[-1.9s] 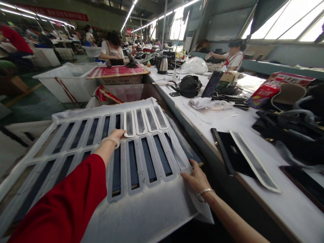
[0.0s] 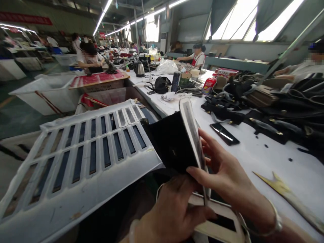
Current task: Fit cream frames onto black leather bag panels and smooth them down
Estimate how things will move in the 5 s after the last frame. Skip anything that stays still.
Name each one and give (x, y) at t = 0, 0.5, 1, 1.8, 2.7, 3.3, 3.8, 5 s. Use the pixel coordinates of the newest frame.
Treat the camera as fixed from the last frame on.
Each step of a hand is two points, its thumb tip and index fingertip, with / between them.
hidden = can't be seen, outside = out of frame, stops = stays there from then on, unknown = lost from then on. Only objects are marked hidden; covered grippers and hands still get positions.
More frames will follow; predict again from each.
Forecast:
cream-framed grey panel with black flap: (192, 143) (229, 179) (228, 192) (195, 206) (198, 212) (199, 210) (200, 211) (204, 215)
black leather bag with cream edging: (213, 226) (213, 226) (199, 234) (188, 232) (192, 221) (192, 213) (193, 214) (199, 220)
left hand: (214, 220)/(206, 192) (151, 190)/(154, 183) (152, 190)/(163, 185) (153, 190)/(166, 184) (153, 189)/(164, 181) (153, 191)/(163, 183) (154, 190)/(162, 183) (156, 193)/(161, 184)
right hand: (188, 162)/(196, 128) (224, 207)/(238, 164) (226, 210)/(239, 177) (213, 224)/(198, 192) (196, 215)/(183, 198) (186, 214)/(174, 207) (175, 208)/(167, 202) (171, 210)/(166, 205)

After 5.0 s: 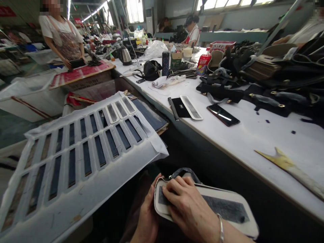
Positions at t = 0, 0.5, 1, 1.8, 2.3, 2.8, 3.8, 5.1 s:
black leather bag with cream edging: (200, 213) (200, 206) (200, 210) (198, 212) (200, 211) (201, 210) hidden (211, 209)
right hand: (170, 205)/(163, 201) (171, 202)/(161, 190) (177, 207)/(160, 193) (170, 201)/(165, 195) (171, 201)/(164, 195) (167, 200)/(164, 194) (256, 192)/(246, 196) (251, 216)/(242, 207)

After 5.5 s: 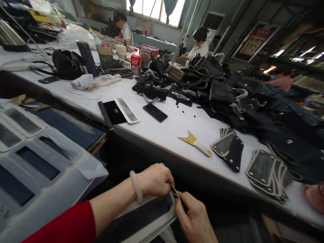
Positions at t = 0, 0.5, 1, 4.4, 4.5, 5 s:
black leather bag with cream edging: (142, 224) (141, 222) (142, 220) (133, 215) (134, 216) (141, 228)
left hand: (168, 187)/(175, 192) (169, 186)/(175, 191) (168, 188)/(174, 191) (164, 211)/(161, 190) (164, 212)/(161, 190) (112, 206)/(118, 192)
right hand: (174, 197)/(171, 203) (173, 203)/(168, 196) (174, 192)/(176, 212) (132, 178)/(134, 177) (133, 176)/(135, 175) (120, 182)/(128, 192)

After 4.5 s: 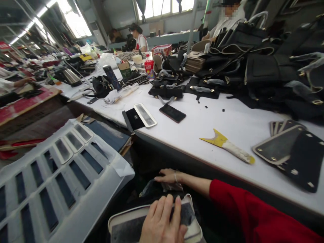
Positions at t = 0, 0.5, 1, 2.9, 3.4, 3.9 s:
cream-framed grey panel with black flap: (153, 224) (158, 226) (147, 208) (151, 229) (149, 229) (148, 235)
black leather bag with cream edging: (155, 217) (159, 233) (146, 207) (151, 230) (149, 231) (149, 241)
left hand: (182, 223)/(179, 198) (129, 205)/(136, 193) (141, 196)/(143, 189) (141, 191)/(144, 195) (140, 193)/(142, 197) (124, 198)/(130, 201)
right hand: (156, 178)/(158, 177) (141, 183)/(149, 193) (148, 201)/(146, 195) (107, 226)/(110, 219) (104, 228)/(109, 223) (128, 220)/(125, 206)

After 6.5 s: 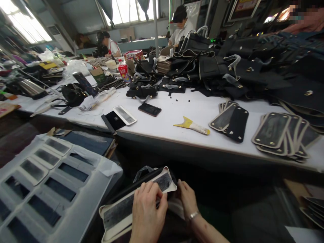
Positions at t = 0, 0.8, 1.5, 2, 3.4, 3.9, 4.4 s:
cream-framed grey panel with black flap: (138, 202) (136, 205) (136, 197) (136, 198) (131, 204) (125, 209) (145, 197)
black leather bag with cream edging: (140, 208) (136, 214) (136, 208) (136, 210) (131, 209) (125, 222) (145, 203)
left hand: (162, 193)/(161, 201) (155, 201)/(159, 207) (132, 217)/(135, 221) (115, 228)/(118, 229) unknown
right hand: (180, 180)/(176, 189) (174, 221)/(162, 203) (153, 230)/(143, 216) (139, 239)/(129, 227) (113, 236)/(115, 232) outside/(118, 239) (193, 137)/(193, 130)

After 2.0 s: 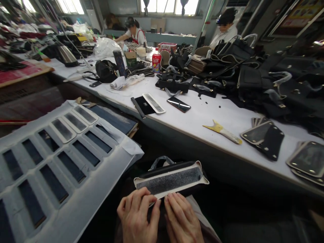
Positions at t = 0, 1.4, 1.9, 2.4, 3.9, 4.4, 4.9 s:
cream-framed grey panel with black flap: (171, 180) (165, 184) (170, 186) (184, 181) (177, 179) (180, 180) (182, 179)
black leather bag with cream edging: (171, 190) (165, 188) (171, 196) (185, 187) (179, 181) (182, 182) (183, 181)
yellow forked scraper tool: (223, 132) (223, 132) (223, 132) (223, 132) hidden (222, 200) (212, 196)
right hand: (175, 216)/(164, 203) (152, 206)/(149, 203) (173, 226)/(165, 209) (226, 142)/(227, 135) unknown

